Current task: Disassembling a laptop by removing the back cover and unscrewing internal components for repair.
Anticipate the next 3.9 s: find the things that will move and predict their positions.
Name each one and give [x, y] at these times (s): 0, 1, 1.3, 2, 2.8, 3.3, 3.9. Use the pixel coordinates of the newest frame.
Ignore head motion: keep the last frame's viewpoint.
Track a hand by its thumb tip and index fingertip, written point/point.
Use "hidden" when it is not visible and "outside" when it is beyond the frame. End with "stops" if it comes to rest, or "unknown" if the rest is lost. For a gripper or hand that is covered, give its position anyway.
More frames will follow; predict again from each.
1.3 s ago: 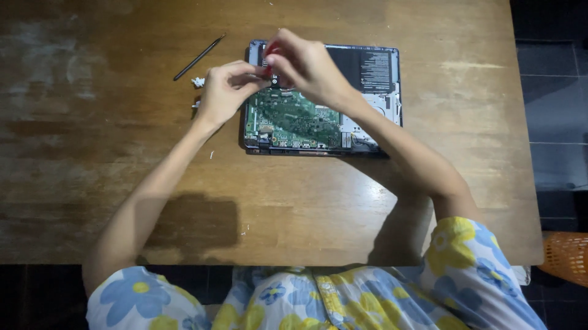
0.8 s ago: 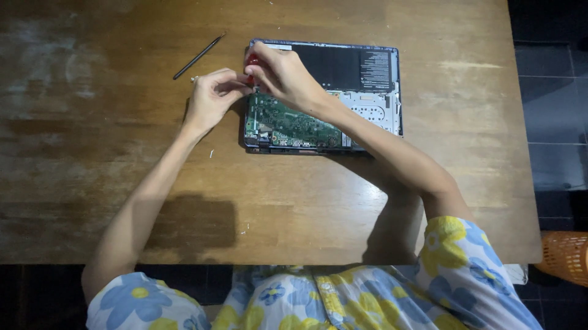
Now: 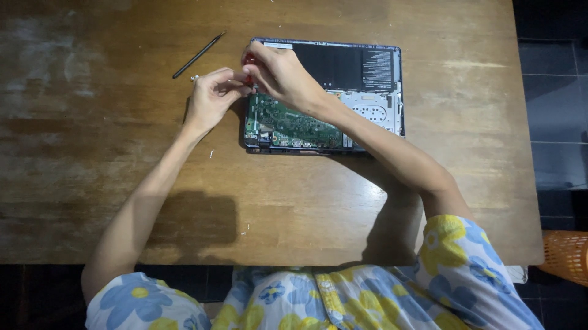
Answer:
left hand: [251, 90]/[250, 85] [256, 76]/[247, 81] [247, 75]/[253, 81] [242, 73]/[246, 78] [253, 78]/[250, 76] [247, 77]/[249, 77] [253, 76]/[250, 75]

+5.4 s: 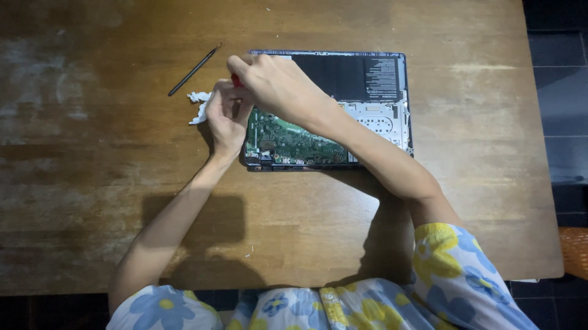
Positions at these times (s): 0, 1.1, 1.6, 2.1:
right hand: [233, 86]/[245, 79] [247, 93]/[240, 93] [250, 87]/[241, 84] [235, 89]/[239, 82]

